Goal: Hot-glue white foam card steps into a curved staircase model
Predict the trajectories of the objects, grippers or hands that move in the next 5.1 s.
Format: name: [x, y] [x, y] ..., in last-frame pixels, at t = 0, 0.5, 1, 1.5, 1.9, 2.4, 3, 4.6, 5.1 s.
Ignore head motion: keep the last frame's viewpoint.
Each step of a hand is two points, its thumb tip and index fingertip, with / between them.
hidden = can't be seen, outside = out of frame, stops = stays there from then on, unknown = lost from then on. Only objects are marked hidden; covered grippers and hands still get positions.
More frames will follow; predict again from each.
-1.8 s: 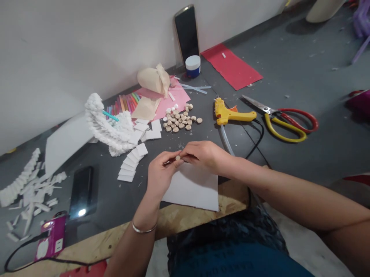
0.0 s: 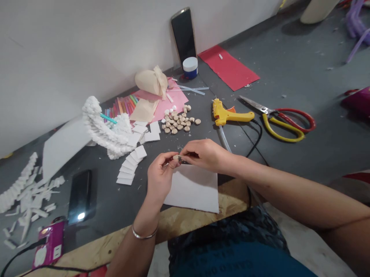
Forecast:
yellow hot glue gun: [225, 115] [225, 115] [225, 115] [225, 115] [225, 115] [225, 115] [225, 115] [249, 121] [227, 149]
small beige pebble-like piece: [176, 158] [178, 159] [176, 161] [179, 156] [178, 158] [177, 158] [175, 158] [182, 145] [185, 142]
left hand: [178, 158]/[177, 155] [182, 161]/[180, 155] [183, 163]/[176, 161] [182, 161]/[179, 156] [180, 159]/[180, 154] [180, 160]/[179, 154] [177, 159]/[175, 157] [184, 145]/[186, 145] [188, 141]/[187, 143]
right hand: [182, 157]/[182, 160] [184, 158]/[184, 161] [182, 159]/[181, 162] [182, 157]/[181, 159] [183, 157]/[183, 159] [184, 157]/[183, 161] [200, 151]/[201, 150] [236, 133]/[232, 135] [215, 160]/[224, 157]

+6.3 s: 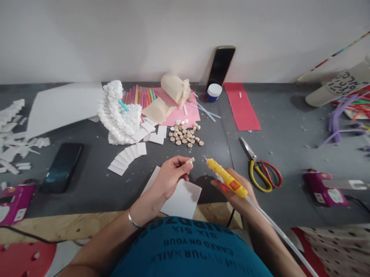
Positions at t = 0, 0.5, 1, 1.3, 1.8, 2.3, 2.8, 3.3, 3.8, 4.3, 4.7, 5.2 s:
yellow hot glue gun: [225, 178] [230, 153] [232, 155] stops
small beige pebble-like piece: [190, 162] [192, 177] [195, 192] [194, 190] [195, 189] [195, 188] [197, 190] [194, 177] [187, 129] hidden hidden hidden
black smartphone: [62, 168] [62, 168] [62, 168] [62, 168] [62, 168] [62, 168] [62, 168] [62, 168] [62, 168] [62, 168] [66, 162] [81, 153]
left hand: [194, 163]/[192, 163] [198, 182]/[191, 177] [202, 197]/[197, 194] [202, 193]/[194, 191] [206, 192]/[195, 192] [203, 192]/[195, 192] [205, 193]/[195, 192] [202, 183]/[195, 177] [188, 135]/[192, 133] [149, 132]/[147, 136] [74, 167]/[54, 159] [92, 158]/[74, 148]
right hand: [213, 180]/[223, 183] [235, 157]/[230, 141] [214, 200]/[199, 188] [212, 202]/[200, 188] [214, 203]/[195, 189] [216, 202]/[196, 188] [214, 203]/[200, 190] [213, 194]/[212, 177] [190, 191]/[188, 196] [188, 196]/[190, 203] [181, 200]/[180, 203] [182, 196]/[181, 199]

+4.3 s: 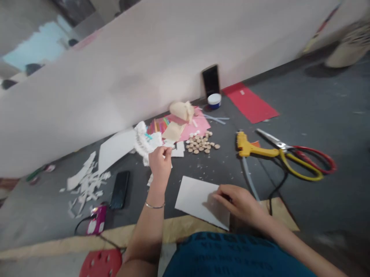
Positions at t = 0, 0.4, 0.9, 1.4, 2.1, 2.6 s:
black smartphone: [120, 189] [121, 186] [128, 177] [123, 180] [125, 181] [127, 183]
left hand: [169, 149]/[169, 152] [127, 188]/[116, 184] [136, 179]/[125, 175] [133, 181]/[112, 176] unknown
right hand: [215, 195]/[220, 203] [209, 200]/[211, 205] [210, 197]/[211, 202] [219, 196]/[219, 200] [215, 194]/[216, 197] [213, 196]/[214, 199]

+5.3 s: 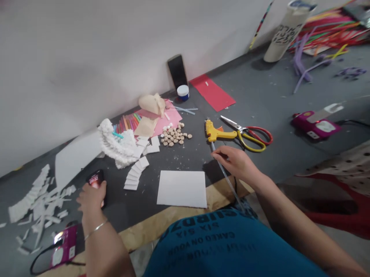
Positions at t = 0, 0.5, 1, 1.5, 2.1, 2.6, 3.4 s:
curved fan of white foam card steps: [135, 172] [135, 172] [135, 172] [137, 171] [141, 172] [161, 177] [175, 179]
black smartphone: hidden [95, 185] [93, 202] [99, 196] stops
right hand: [216, 155]/[213, 158] [219, 142]/[217, 146] [190, 138]/[188, 134] [196, 167]/[188, 157] [172, 172]/[169, 164] [162, 180]/[167, 179] [170, 181]/[176, 177]

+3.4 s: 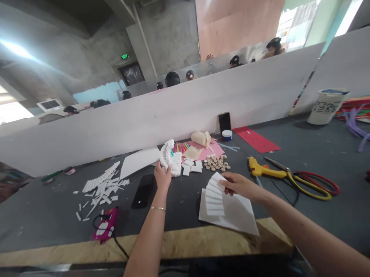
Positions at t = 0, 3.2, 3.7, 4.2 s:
curved fan of white foam card steps: [214, 195] [209, 190] stops

